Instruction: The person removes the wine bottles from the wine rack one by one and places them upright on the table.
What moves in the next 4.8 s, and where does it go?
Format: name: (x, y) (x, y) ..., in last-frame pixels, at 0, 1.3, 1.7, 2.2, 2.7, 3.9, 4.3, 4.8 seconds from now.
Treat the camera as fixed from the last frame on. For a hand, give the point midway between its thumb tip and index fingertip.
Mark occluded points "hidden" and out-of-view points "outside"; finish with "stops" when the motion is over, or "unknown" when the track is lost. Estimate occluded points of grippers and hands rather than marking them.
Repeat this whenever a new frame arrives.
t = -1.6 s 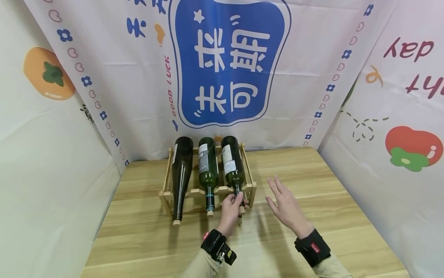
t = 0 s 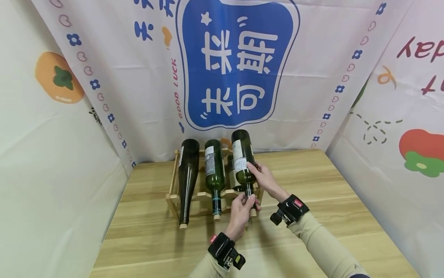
olive green wine bottle with black neck: (245, 167) (268, 167) (273, 167) (278, 166) (281, 168) (292, 170) (295, 170) (298, 171)
left hand: (249, 194) (276, 196) (281, 196) (286, 197) (290, 198) (302, 200) (304, 200) (308, 201)
right hand: (242, 164) (265, 163) (270, 163) (276, 163) (280, 164) (291, 164) (293, 165) (296, 166)

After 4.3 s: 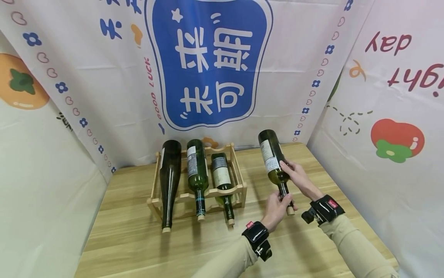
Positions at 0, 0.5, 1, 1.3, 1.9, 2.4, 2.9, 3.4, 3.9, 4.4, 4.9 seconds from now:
olive green wine bottle with black neck: (275, 166) (278, 167) (282, 165) (280, 167) (279, 167) (285, 166) (286, 166) (292, 165) (295, 168) (299, 167) (304, 166)
left hand: (285, 195) (288, 196) (288, 192) (286, 190) (281, 187) (269, 177) (272, 174) (278, 172) (282, 173) (287, 173) (293, 173)
right hand: (274, 160) (277, 161) (285, 167) (282, 180) (273, 176) (279, 169) (283, 164) (288, 152) (292, 145) (296, 144) (301, 144)

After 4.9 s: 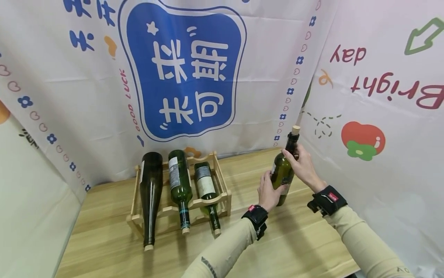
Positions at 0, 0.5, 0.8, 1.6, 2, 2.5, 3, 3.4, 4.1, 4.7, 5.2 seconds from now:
left hand: (274, 176) (276, 176) (279, 177) (277, 179) (277, 180) (276, 182) (276, 184) (273, 184) (260, 189) (253, 196) (245, 201)
right hand: (279, 148) (283, 147) (283, 147) (283, 151) (284, 152) (283, 155) (283, 156) (282, 157) (290, 174) (272, 190) (260, 191)

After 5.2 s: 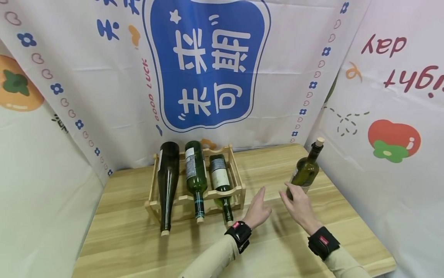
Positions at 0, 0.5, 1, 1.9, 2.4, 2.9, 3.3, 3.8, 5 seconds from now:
left hand: (260, 197) (250, 200) (241, 205) (223, 204) (214, 206) (209, 207) (205, 208) (194, 211) (195, 210)
right hand: (276, 188) (267, 188) (264, 188) (257, 186) (248, 185) (240, 184) (236, 185) (214, 192) (191, 198)

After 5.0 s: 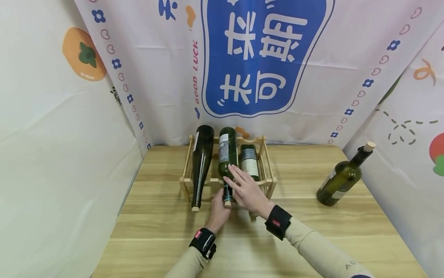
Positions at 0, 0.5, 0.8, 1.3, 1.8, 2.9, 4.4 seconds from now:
green wine bottle with blue-striped neck: (228, 162) (227, 162) (228, 162) (232, 161) (242, 157) (275, 156) (298, 165)
left hand: (225, 194) (228, 192) (229, 190) (233, 190) (243, 189) (279, 192) (302, 198)
right hand: (224, 183) (225, 159) (227, 157) (231, 156) (238, 152) (272, 152) (304, 170)

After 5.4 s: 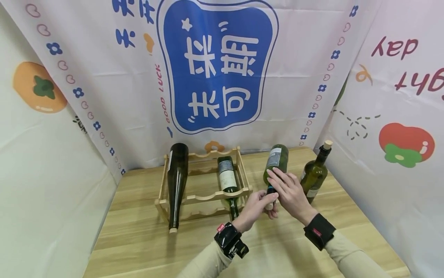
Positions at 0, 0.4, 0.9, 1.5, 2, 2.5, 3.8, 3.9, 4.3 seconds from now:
green wine bottle with blue-striped neck: (275, 171) (277, 175) (278, 179) (284, 177) (287, 176) (293, 175) (318, 183) (319, 185) (325, 188)
left hand: (272, 197) (266, 187) (270, 184) (276, 185) (278, 184) (284, 183) (307, 192) (308, 193) (314, 196)
right hand: (266, 181) (271, 179) (270, 174) (279, 161) (283, 156) (291, 153) (317, 162) (319, 163) (324, 166)

